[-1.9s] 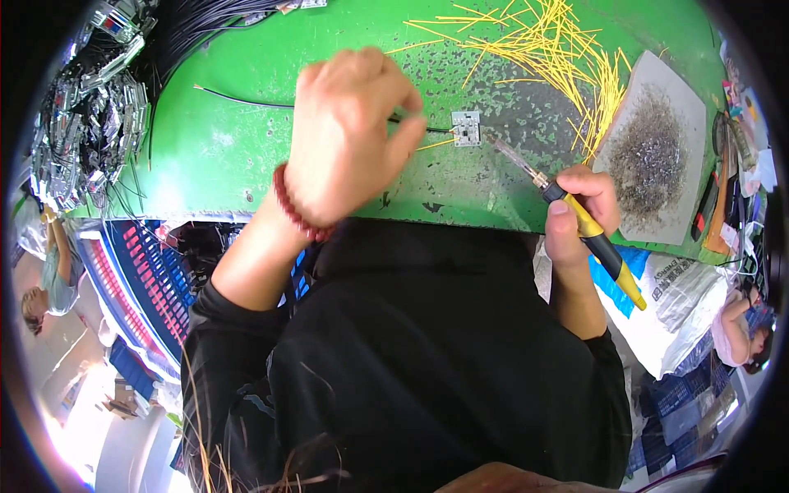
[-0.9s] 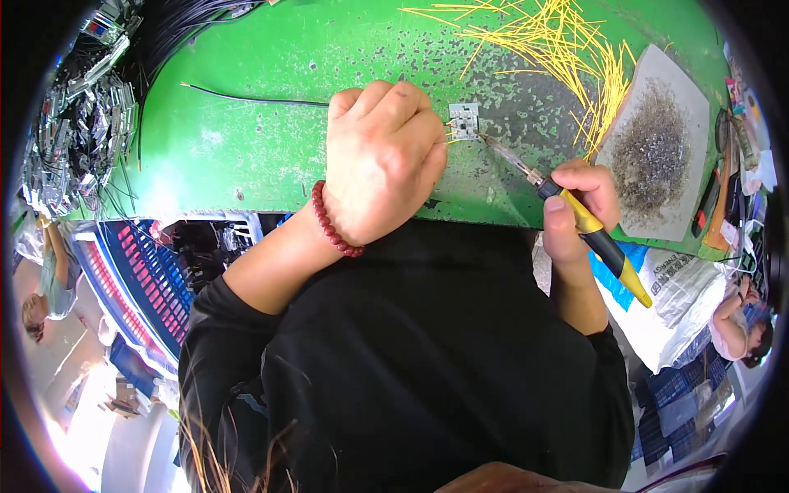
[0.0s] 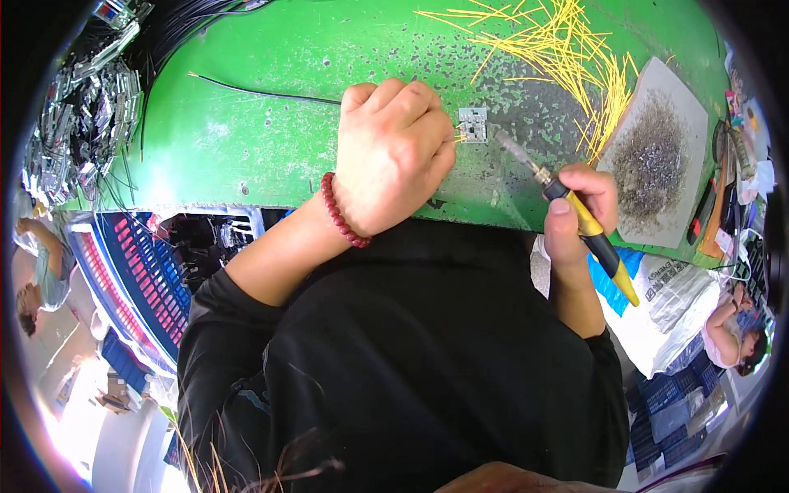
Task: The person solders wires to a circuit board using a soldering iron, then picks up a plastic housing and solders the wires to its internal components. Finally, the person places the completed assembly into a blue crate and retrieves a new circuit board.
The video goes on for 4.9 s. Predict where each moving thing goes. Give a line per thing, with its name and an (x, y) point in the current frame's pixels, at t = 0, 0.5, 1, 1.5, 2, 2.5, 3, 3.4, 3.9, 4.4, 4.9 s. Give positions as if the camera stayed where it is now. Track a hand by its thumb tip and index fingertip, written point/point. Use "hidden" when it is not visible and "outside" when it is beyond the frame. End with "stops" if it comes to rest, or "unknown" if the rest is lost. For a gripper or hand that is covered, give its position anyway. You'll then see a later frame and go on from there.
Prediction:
yellow and black soldering iron: (577, 214) (546, 182) (560, 183) (680, 295) (755, 248) (597, 140) (534, 154) (564, 165) (585, 179) (580, 191) (575, 196)
chrome plastic housing with black wires: hidden hidden (99, 47) (131, 87) hidden (172, 6) (231, 78) stops
left hand: (440, 138)/(440, 139) (405, 113)/(396, 105) (104, 61)/(105, 63) (165, 107)/(140, 115) unknown
right hand: (549, 200)/(567, 173) (514, 147)/(517, 114) (529, 156)/(539, 121) (653, 269)/(698, 213) unknown

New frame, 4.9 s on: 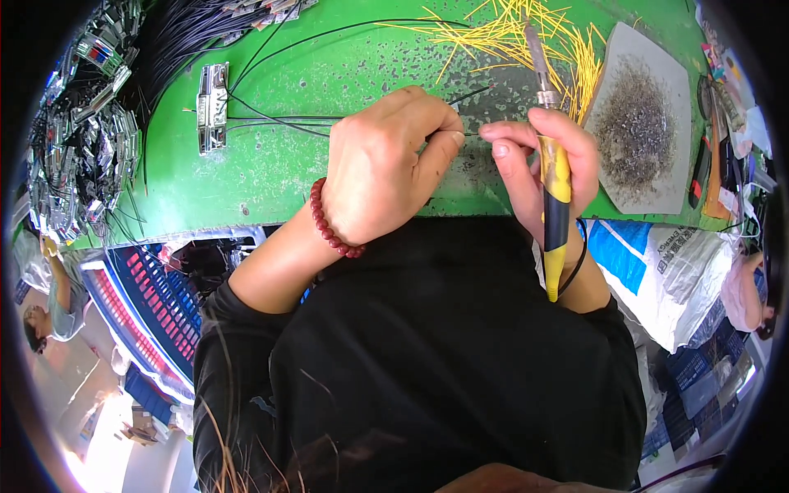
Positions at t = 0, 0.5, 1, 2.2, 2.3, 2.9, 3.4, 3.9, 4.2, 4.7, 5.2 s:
yellow and black soldering iron: (554, 166) (554, 164) (551, 161) (548, 163) (546, 162) (600, 175) (693, 220) (690, 217) (688, 215) (622, 195) (573, 173)
left hand: (453, 134)/(445, 133) (449, 132)/(445, 129) (450, 134)/(446, 133) (448, 137)/(446, 137) (448, 138)/(446, 138) (444, 126)/(444, 122) (424, 124)/(429, 120) (416, 122)/(418, 118) (414, 123)/(415, 119) (431, 120)/(428, 117) (438, 118)/(430, 114)
right hand: (495, 145)/(522, 109) (503, 141)/(523, 106) (495, 137)/(511, 102) (495, 139)/(509, 103) (492, 138)/(507, 102) (581, 163)/(573, 107) (686, 191)/(690, 189) (683, 184)/(684, 187) (681, 181)/(683, 185) (610, 178)/(608, 164) (537, 153)/(545, 143)

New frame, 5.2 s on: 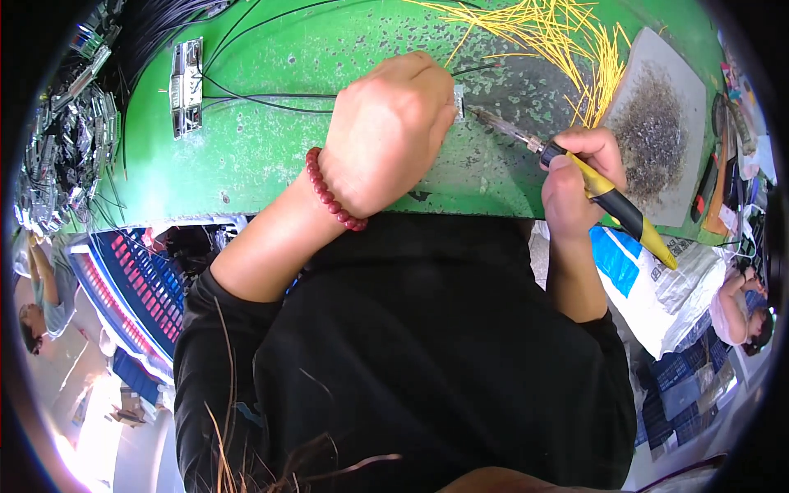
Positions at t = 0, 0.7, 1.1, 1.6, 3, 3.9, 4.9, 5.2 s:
yellow and black soldering iron: (586, 180) (584, 179) (582, 178) (586, 178) (589, 156) (610, 169) (590, 168) (588, 168)
right hand: (549, 154)/(559, 143) (548, 154)/(560, 143) (542, 153)/(556, 139) (553, 159)/(564, 143) (510, 109)/(556, 72) (600, 151)/(577, 95) (560, 146)/(563, 132) (553, 145)/(560, 132)

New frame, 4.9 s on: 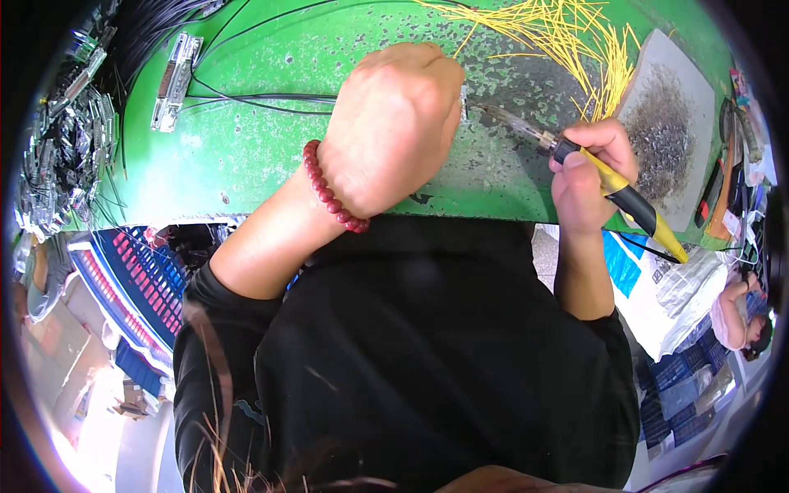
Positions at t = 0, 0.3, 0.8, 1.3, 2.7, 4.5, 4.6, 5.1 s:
yellow and black soldering iron: (595, 174) (594, 174) (591, 174) (606, 182) (600, 171) (575, 160) (585, 162) (566, 157)
left hand: (445, 95)/(440, 96) (450, 92)/(441, 91) (450, 93)/(438, 94) (444, 90)/(435, 91) outside (443, 118)/(435, 109) (440, 114)/(435, 109) (441, 126)/(437, 123)
right hand: (566, 150)/(569, 135) (558, 149)/(567, 136) (556, 146)/(565, 132) (580, 153)/(585, 137) (571, 127)/(571, 98) (506, 118)/(533, 74) (513, 123)/(555, 80) (478, 125)/(523, 71)

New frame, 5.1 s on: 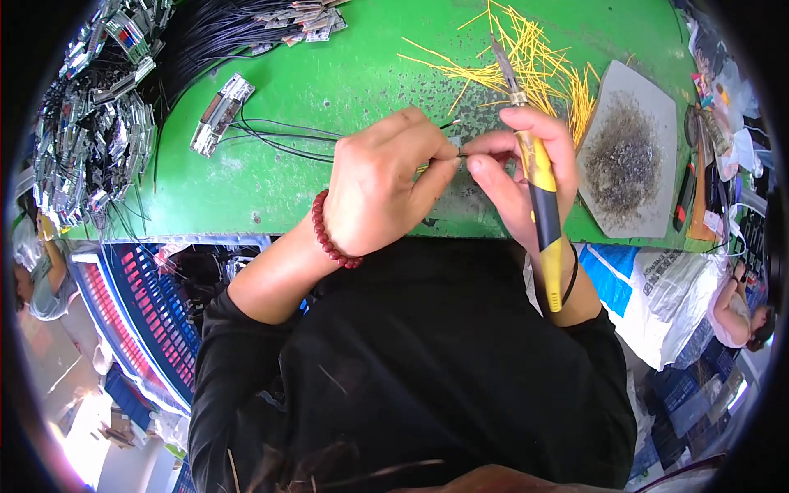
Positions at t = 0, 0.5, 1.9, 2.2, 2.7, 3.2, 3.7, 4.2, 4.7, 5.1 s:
yellow and black soldering iron: (536, 173) (543, 158) (647, 253) (670, 242) (667, 236) (567, 231) (555, 222) (554, 219) stops
left hand: (445, 160)/(443, 156) (451, 169)/(444, 167) (428, 152)/(430, 151) (436, 151)/(434, 148) (432, 152)/(432, 150) (447, 156)/(447, 147) (447, 153)/(445, 152) unknown
right hand: (471, 157)/(500, 114) (487, 146)/(498, 110) (641, 223)/(645, 209) (664, 210)/(665, 211) (664, 204)/(664, 204) (536, 216)/(549, 199) (524, 210)/(537, 191) (523, 208)/(536, 192) (532, 202)/(544, 189) (532, 202)/(544, 186)

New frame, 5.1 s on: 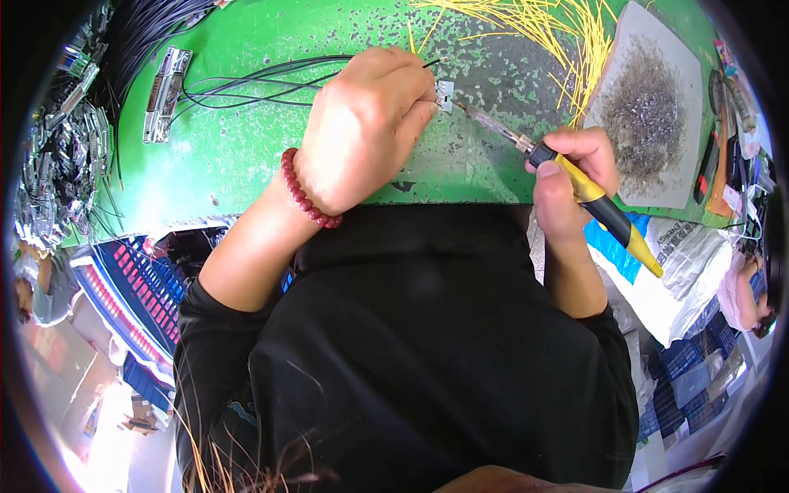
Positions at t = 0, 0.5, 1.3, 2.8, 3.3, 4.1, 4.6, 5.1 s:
yellow and black soldering iron: (571, 180) (566, 174) (554, 131) (508, 124) (518, 126) (582, 178) (563, 181) (572, 187)
right hand: (535, 160)/(551, 140) (526, 154)/(541, 137) (500, 89)/(501, 57) (469, 94)/(456, 69) (463, 97)/(467, 61) (575, 168)/(553, 106) (522, 160)/(541, 139) (540, 170)/(555, 145)

